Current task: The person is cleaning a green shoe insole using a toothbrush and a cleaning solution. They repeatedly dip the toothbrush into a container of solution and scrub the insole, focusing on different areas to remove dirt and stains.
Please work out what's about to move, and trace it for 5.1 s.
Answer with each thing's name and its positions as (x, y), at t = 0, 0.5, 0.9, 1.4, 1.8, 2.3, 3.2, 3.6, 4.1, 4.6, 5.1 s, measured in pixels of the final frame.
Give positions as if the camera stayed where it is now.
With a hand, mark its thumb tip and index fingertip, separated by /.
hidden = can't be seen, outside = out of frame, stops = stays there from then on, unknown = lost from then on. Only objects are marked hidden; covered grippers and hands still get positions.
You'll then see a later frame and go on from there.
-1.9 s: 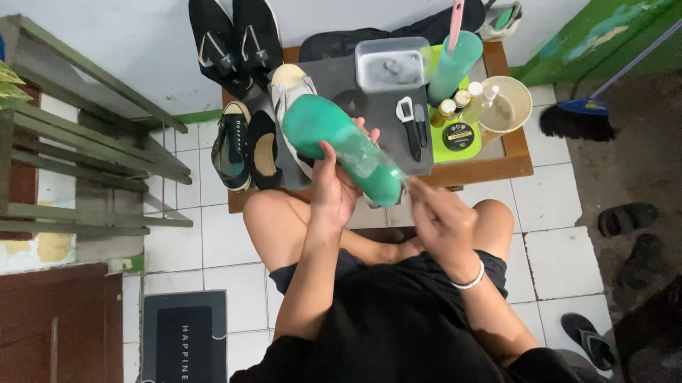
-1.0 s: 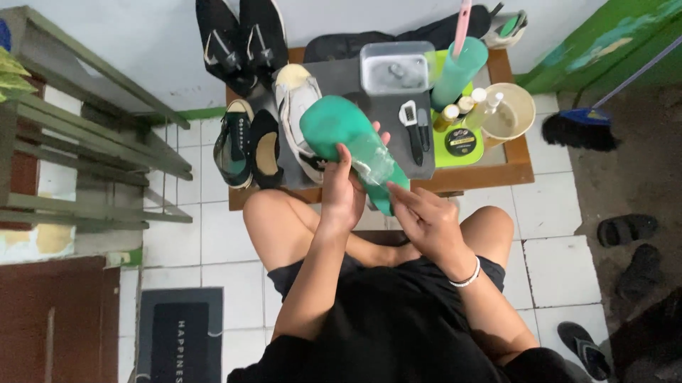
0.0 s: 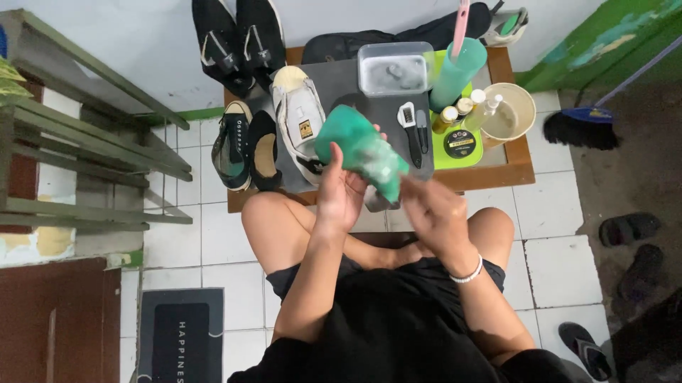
clear-handled toothbrush: (400, 177) (389, 184) (395, 176) (397, 180) (400, 181) (406, 189) (416, 180) (419, 179) (420, 182) (394, 182) (396, 188)
left hand: (328, 132)/(367, 129) (339, 129)/(373, 131) (336, 132)/(374, 127) (333, 135)/(376, 127) (334, 136)/(373, 130) (327, 142)/(366, 128) (323, 141)/(358, 126) (328, 143)/(358, 130) (321, 137)/(352, 125) (332, 129)/(363, 132) (330, 126)/(357, 135)
right hand: (407, 186)/(401, 181) (397, 190)/(390, 183) (402, 186)/(398, 184) (406, 190)/(402, 186) (411, 193)/(404, 192) (408, 202)/(408, 199) (424, 193)/(422, 181) (429, 191)/(426, 181) (432, 196)/(429, 186) (404, 194)/(397, 188) (406, 197)/(399, 193)

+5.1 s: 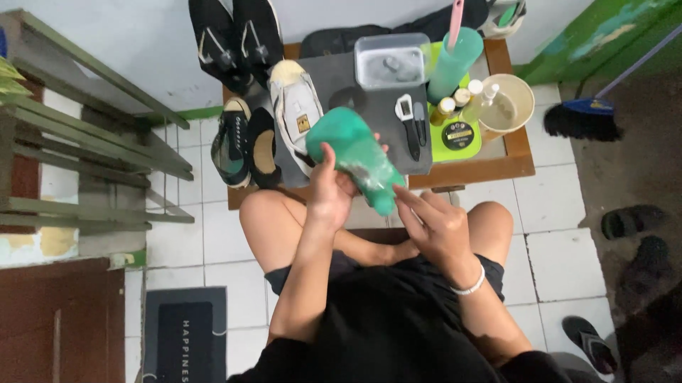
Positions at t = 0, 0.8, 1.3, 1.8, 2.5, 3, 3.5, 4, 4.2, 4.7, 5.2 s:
green shoe insole: (356, 155) (360, 163) (348, 161) (344, 159) (361, 173) (361, 168) (361, 179) (368, 178) (357, 166) (371, 174) (367, 167)
clear-handled toothbrush: (390, 187) (392, 176) (394, 188) (398, 189) (393, 198) (392, 198) (384, 198) (390, 194) (388, 193) (399, 192) (404, 194)
left hand: (325, 127)/(352, 135) (341, 139)/(359, 154) (324, 139)/(343, 137) (318, 134)/(335, 142) (339, 145)/(344, 151) (341, 137)/(354, 147) (335, 160)/(364, 158) (343, 158)/(368, 156) (326, 151)/(352, 147) (344, 153)/(369, 150) (336, 152)/(367, 149)
right hand: (400, 196)/(394, 192) (401, 186)/(396, 177) (400, 193)/(396, 184) (406, 203)/(402, 193) (400, 205)/(397, 197) (396, 209)/(394, 202) (392, 219)/(388, 202) (397, 213)/(395, 194) (397, 212)/(394, 196) (408, 213)/(406, 193) (409, 210)/(406, 193)

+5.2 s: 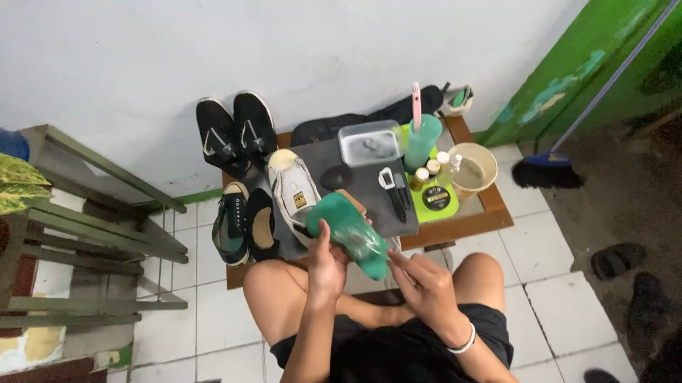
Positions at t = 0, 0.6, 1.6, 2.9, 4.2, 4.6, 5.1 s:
green shoe insole: (350, 232) (355, 239) (359, 240) (362, 238) (362, 234) stops
clear-handled toothbrush: (386, 254) (389, 254) (390, 254) (395, 242) (395, 243) (403, 239) (402, 240)
left hand: (320, 221)/(348, 215) (323, 225)/(348, 216) (330, 227)/(356, 219) (334, 224)/(358, 218) stops
right hand: (392, 268)/(387, 254) (397, 271)/(392, 255) (400, 271)/(395, 254) (408, 261)/(403, 245) (407, 260)/(401, 244) (415, 255)/(410, 239) (412, 254)/(408, 241)

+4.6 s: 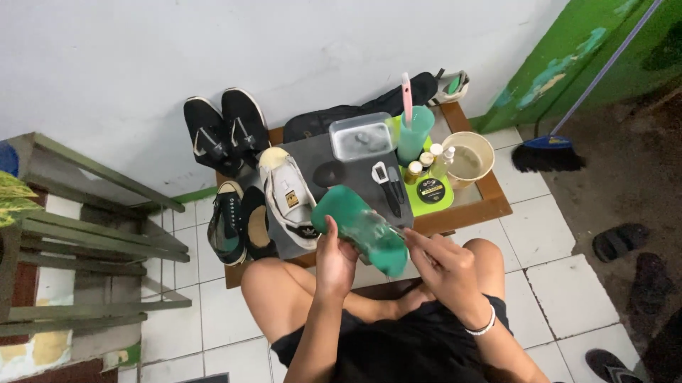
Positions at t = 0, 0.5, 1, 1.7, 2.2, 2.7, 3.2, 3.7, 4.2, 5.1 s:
green shoe insole: (360, 228) (363, 227) (359, 229) (355, 239) (359, 241) (369, 236) (368, 232) (375, 236) stops
clear-handled toothbrush: (400, 232) (399, 233) (390, 247) (395, 257) (389, 264) (395, 253) (394, 254) (401, 251) stops
left hand: (326, 218)/(355, 210) (328, 218)/(357, 209) (331, 219)/(358, 213) (321, 234)/(350, 229) (327, 233)/(354, 228) (337, 225)/(369, 222) (338, 222)/(365, 225) (348, 224)/(375, 221) (345, 224)/(369, 220) (342, 227)/(364, 222)
right hand: (413, 247)/(407, 232) (410, 247)/(405, 234) (402, 263)/(396, 249) (407, 273)/(399, 256) (405, 286)/(395, 269) (408, 273)/(400, 258) (404, 272)/(397, 258) (407, 264)/(403, 249) (406, 264)/(399, 251) (413, 264)/(405, 247)

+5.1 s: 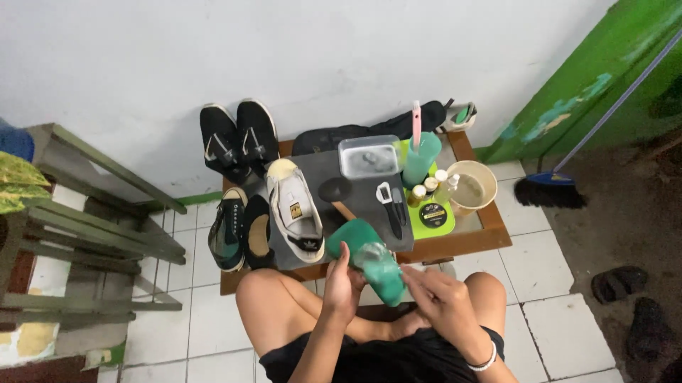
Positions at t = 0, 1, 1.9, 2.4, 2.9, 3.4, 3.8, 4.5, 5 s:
green shoe insole: (369, 257) (366, 243) (294, 265) (292, 266) (283, 275) (311, 250) (334, 212) (331, 218) (335, 231)
clear-handled toothbrush: (399, 269) (407, 267) (361, 181) (369, 164) (372, 162) (364, 158) (367, 205) (362, 230) (369, 234)
left hand: (341, 245)/(363, 241) (335, 227)/(352, 220) (263, 261)/(283, 251) (271, 258)/(296, 278) (258, 264)/(281, 281) (286, 239)/(309, 239) (311, 203)/(328, 205) (308, 200)/(330, 209) (310, 222)/(330, 230)
right hand: (409, 287)/(402, 270) (413, 279)/(409, 268) (369, 195)/(371, 193) (369, 170)/(370, 169) (371, 166)/(372, 164) (374, 165)/(366, 167) (376, 218)/(370, 209) (370, 238)/(363, 229) (380, 247)/(374, 236)

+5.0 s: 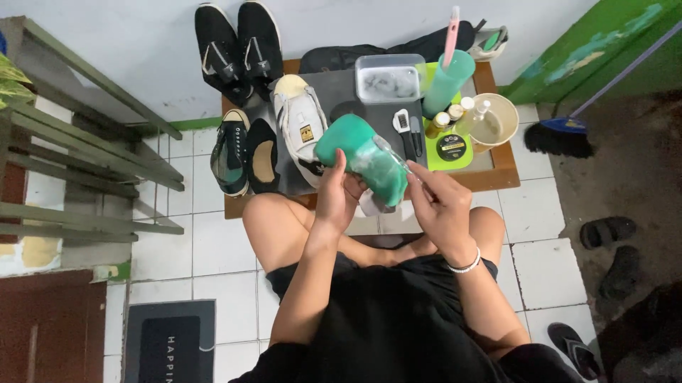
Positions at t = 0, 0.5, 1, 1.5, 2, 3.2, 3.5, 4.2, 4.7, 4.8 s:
green shoe insole: (363, 156) (372, 174) (382, 180) (433, 146) (376, 81) (330, 62) (326, 66) (338, 82) stops
clear-handled toothbrush: (403, 162) (393, 212) (418, 220) (483, 187) (431, 126) (375, 80) (364, 99) (378, 87) (365, 99) (369, 94)
left hand: (337, 144)/(357, 155) (341, 167)/(368, 160) (351, 173)/(383, 164) (389, 122)/(440, 113) (314, 74)/(376, 45) (297, 60)/(329, 54) (298, 61)/(330, 57) (315, 77)/(337, 79) (318, 80)/(339, 87) (317, 76)/(341, 81)
right hand: (413, 176)/(408, 164) (404, 225)/(398, 214) (428, 235)/(425, 225) (493, 204)/(493, 195) (450, 150)/(451, 128) (385, 90)/(381, 80) (372, 111)/(371, 105) (386, 94)/(384, 88) (374, 105)/(368, 105) (379, 100)/(372, 100)

